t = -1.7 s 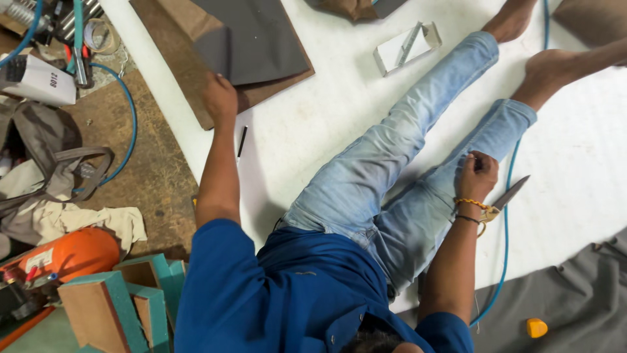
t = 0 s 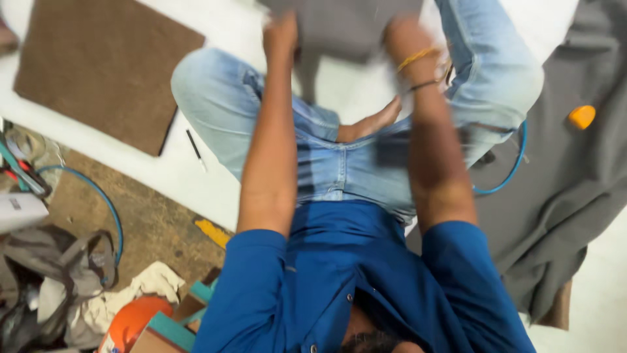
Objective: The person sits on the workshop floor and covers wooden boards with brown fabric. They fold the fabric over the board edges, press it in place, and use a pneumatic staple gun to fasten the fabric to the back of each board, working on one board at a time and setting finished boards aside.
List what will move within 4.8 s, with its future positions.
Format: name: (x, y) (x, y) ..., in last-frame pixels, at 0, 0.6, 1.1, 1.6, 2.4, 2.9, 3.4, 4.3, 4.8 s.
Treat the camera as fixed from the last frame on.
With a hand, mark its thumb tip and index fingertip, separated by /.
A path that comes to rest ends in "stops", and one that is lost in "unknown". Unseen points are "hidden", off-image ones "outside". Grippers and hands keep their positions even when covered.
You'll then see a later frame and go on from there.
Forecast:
brown fabric piece with grey backing: (343, 27) (361, 24) (337, 28) (346, 37) (305, 18) stops
wooden board with teal foam: hidden hidden hidden hidden hidden hidden hidden (360, 22) (363, 39)
left hand: (298, 49)/(281, 46) (344, 83)/(345, 63) (309, 73)/(298, 42) (254, 68)/(247, 53) (165, 155)/(148, 152) (157, 156)/(140, 153) (165, 156)/(146, 152) (150, 148)/(130, 148) (326, 12)/outside
right hand: (372, 56)/(373, 49) (346, 36)/(347, 17) (343, 34)/outside (349, 26)/outside outside unknown

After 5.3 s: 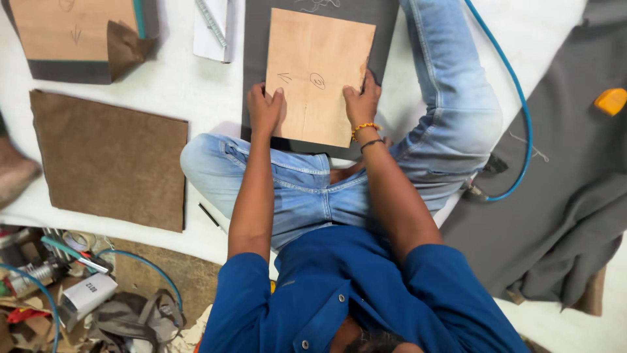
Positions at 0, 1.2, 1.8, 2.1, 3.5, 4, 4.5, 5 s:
brown fabric piece with grey backing: (257, 64) (257, 64) (257, 64) (257, 64) (257, 64) (257, 64) (313, 118) (318, 121)
wooden board with teal foam: (317, 78) (317, 58) (290, 113) (301, 80) (313, 88) (315, 78) (307, 45) (313, 58)
left hand: (283, 80)/(263, 74) (253, 65)/(241, 50) (285, 107)/(226, 32) (255, 81)/(244, 60) (267, 69)/(258, 61) (275, 55)/(267, 59) (268, 26)/(258, 37) (273, 37)/(262, 49)
right hand: (343, 78)/(368, 53) (393, 21)/(399, 18) (278, 70)/(272, 60) (383, 6)/(390, 8) (373, 55)/(380, 56) (353, 60)/(365, 67) (347, 9)/(357, 14) unknown

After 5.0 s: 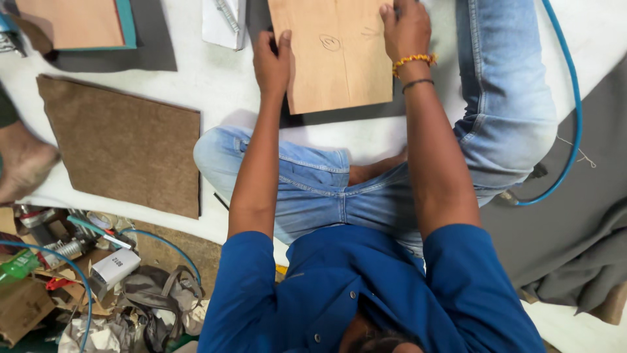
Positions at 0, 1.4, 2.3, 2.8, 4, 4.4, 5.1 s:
open white box of staples: (224, 22) outside (200, 37) stops
left hand: (290, 20)/(279, 32) (244, 12)/outside (293, 39)/(285, 41) (288, 36)/(280, 32) (287, 32)/(275, 25) (284, 32)/(283, 24) (291, 34)/(277, 21)

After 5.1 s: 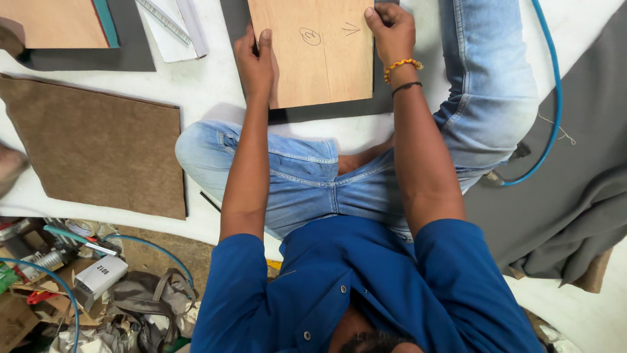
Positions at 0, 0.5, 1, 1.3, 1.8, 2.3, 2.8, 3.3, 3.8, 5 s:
brown fabric piece with grey backing: (323, 111) (383, 40) (383, 37) (373, 38) (363, 13) (366, 38) (368, 34) (367, 60) (369, 49) (369, 58)
wooden board with teal foam: (315, 37) (307, 26) (308, 30) (309, 36) (300, 23) (303, 32) (306, 27) (302, 42) (303, 46) (304, 55)
grey and red pneumatic staple gun: (515, 155) (515, 155) hidden hidden hidden hidden (503, 158) (482, 104) (443, 5) hidden
left hand: (270, 20)/(254, 6) (349, 23)/outside (363, 24)/outside (362, 30)/outside (356, 30)/(366, 8) (371, 33)/(362, 12) (373, 30)/(364, 9) (376, 28)/(366, 2) (376, 33)/(364, 4) (369, 41)/(361, 11)
right hand: outside outside (384, 11)/(397, 16) (374, 21)/(380, 25) (351, 42)/(345, 30) (546, 105)/(549, 105) (448, 151)/(468, 122) unknown

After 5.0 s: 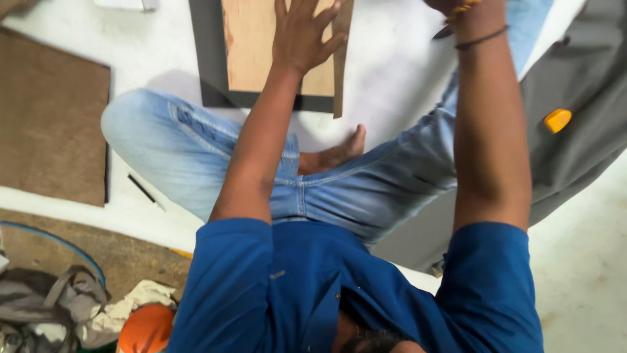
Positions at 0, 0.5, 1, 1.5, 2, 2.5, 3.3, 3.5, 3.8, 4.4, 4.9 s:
brown fabric piece with grey backing: (340, 54) (337, 15) (339, 15) (342, 18) (210, 9) outside outside outside outside outside outside
wooden board with teal foam: (274, 34) (273, 3) (279, 2) (278, 2) (284, 2) outside outside outside (295, 6) (301, 10) (307, 13)
brass-handled scissors: (444, 32) (444, 32) outside (517, 20) (514, 47) stops
left hand: (343, 36)/(340, 3) (337, 40)/(329, 15) (340, 41)/(332, 14) (342, 37)/(334, 10) outside outside outside outside (271, 19)/(262, 5) (273, 22)/(259, 7) (277, 21)/(267, 4)

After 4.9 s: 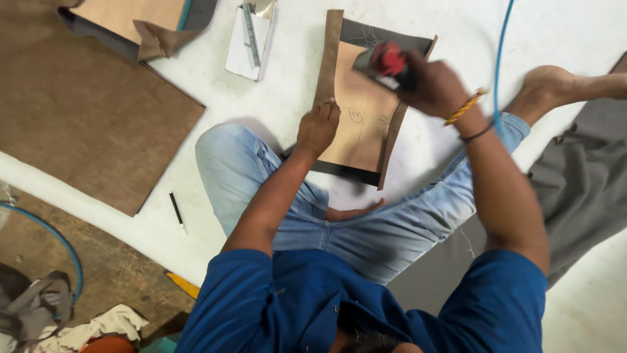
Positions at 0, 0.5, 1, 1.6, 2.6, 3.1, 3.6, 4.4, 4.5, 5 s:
brown fabric piece with grey backing: (326, 88) (327, 86) (326, 87) (318, 93) (380, 159) (391, 154) (391, 150) (394, 163) (394, 162) (387, 169)
wooden board with teal foam: (361, 113) (367, 110) (363, 106) (353, 111) (380, 171) (381, 165) (378, 167) (381, 172) (381, 171) (377, 175)
grey and red pneumatic staple gun: (392, 67) (348, 106) (497, 88) (497, 62) (512, 127) stops
left hand: (336, 112)/(333, 99) (335, 114)/(337, 106) (339, 108)/(335, 99) (329, 74)/(320, 73) (355, 208)/(360, 173) (360, 134)/(349, 112) (392, 177)/(395, 139) (402, 183)/(408, 143) (384, 167)/(388, 129) (390, 173)/(395, 136)
right hand: (400, 91)/(403, 61) (366, 115)/(369, 102) (485, 102)/(482, 93) (470, 72)/(469, 61) (404, 163)/(402, 136) (403, 176)/(408, 154) (386, 170)/(392, 145) (420, 151)/(403, 150) (424, 152)/(406, 151) (405, 160)/(390, 151)

